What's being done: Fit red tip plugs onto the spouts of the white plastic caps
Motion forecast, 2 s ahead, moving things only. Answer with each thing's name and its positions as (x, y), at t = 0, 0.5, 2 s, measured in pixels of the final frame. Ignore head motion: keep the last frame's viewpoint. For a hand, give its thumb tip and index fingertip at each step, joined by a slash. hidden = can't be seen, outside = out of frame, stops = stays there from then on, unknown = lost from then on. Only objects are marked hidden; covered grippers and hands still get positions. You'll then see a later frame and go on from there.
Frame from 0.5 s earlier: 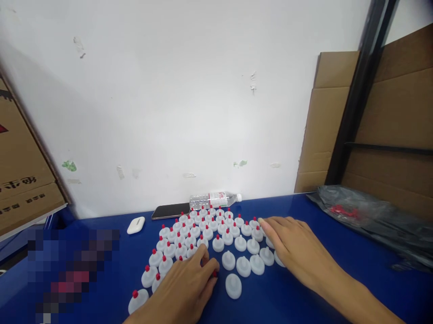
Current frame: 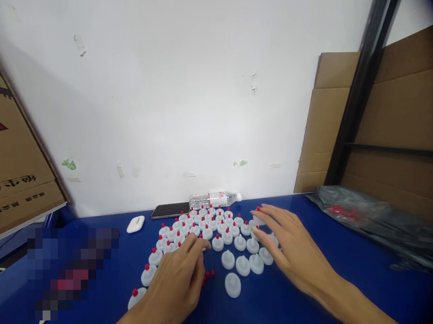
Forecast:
white plastic cap with red tip: (258, 218) (234, 286) hidden
left hand: (198, 256)/(211, 252) (223, 285)/(224, 286) (206, 262)/(214, 268)
right hand: (258, 232)/(252, 216) (238, 293)/(239, 302) (271, 214)/(265, 219)

